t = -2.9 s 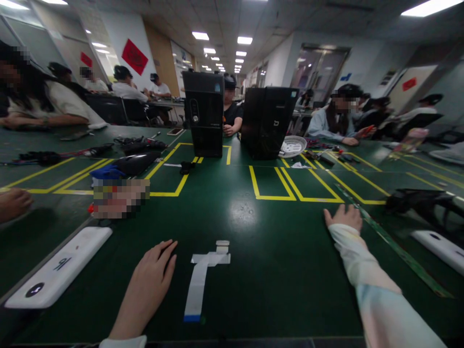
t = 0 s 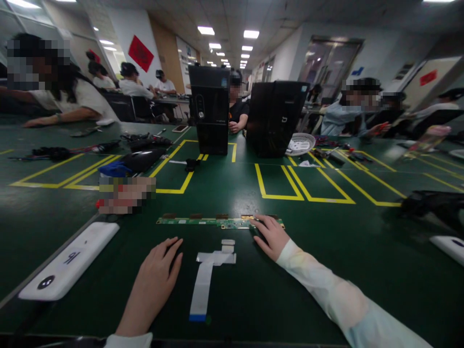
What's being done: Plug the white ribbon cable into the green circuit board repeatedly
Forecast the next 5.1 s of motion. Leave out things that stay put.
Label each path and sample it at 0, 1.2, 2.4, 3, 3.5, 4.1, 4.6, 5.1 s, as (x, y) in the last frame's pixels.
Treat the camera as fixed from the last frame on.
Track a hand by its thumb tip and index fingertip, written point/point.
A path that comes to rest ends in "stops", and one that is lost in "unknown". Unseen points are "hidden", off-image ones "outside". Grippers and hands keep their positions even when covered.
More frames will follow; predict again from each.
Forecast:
white ribbon cable: (209, 273) (219, 260) (227, 252) (234, 250) (223, 264) (245, 269) (330, 276) (358, 240)
long green circuit board: (220, 221) (217, 227) (218, 226) (219, 227) (218, 227) (235, 231) (328, 241) (381, 237)
left hand: (180, 255)/(181, 240) (237, 272)/(239, 249) (249, 263)/(245, 243) (236, 263)/(238, 241) (187, 265)/(193, 248) (193, 261)/(197, 245) stops
right hand: (256, 236)/(250, 222) (253, 247)/(245, 231) (254, 248)/(246, 231) (253, 248)/(245, 231) (241, 256)/(232, 237) (259, 266)/(250, 244) (352, 282)/(338, 258) (375, 251)/(380, 242)

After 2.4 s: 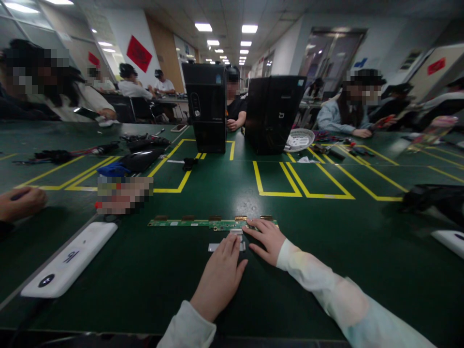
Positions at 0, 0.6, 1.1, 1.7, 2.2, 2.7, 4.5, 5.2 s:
white ribbon cable: (224, 249) (230, 247) (221, 261) (242, 265) (328, 272) (358, 236) (336, 216) (228, 234)
long green circuit board: (213, 223) (214, 224) (212, 224) (228, 229) (323, 237) (380, 232) (390, 224) (390, 224)
left hand: (245, 260)/(241, 240) (231, 260)/(234, 239) (184, 262)/(190, 246) (190, 258)/(194, 243) stops
right hand: (250, 245)/(243, 229) (250, 245)/(242, 228) (238, 253)/(229, 235) (256, 262)/(247, 241) (350, 278)/(337, 254) (375, 246)/(380, 237) (352, 224)/(355, 218) (248, 230)/(242, 221)

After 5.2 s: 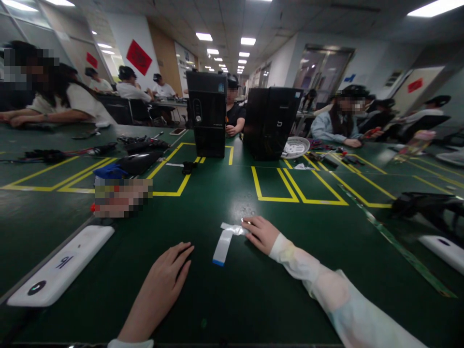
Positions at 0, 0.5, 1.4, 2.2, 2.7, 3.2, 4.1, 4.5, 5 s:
white ribbon cable: (227, 239) (202, 283) (204, 280) (204, 280) (204, 280) (204, 280) (204, 280) (204, 280) (215, 267)
long green circuit board: (381, 227) (381, 227) (381, 227) (367, 238) (338, 238) (261, 225) (222, 227) stops
left hand: (188, 263)/(193, 247) (188, 263)/(193, 247) (188, 264)/(192, 247) (187, 265)/(191, 247) (188, 264)/(191, 247) (188, 265)/(191, 247) (188, 265)/(191, 248) (191, 266)/(198, 250) (233, 274)/(238, 254)
right hand: (247, 235)/(241, 226) (228, 278)/(217, 255) (335, 211)/(347, 209) (357, 240)/(360, 236) (342, 255)/(337, 241) (271, 248)/(264, 231) (252, 244)/(244, 232) (260, 248)/(252, 234) (256, 250)/(250, 234)

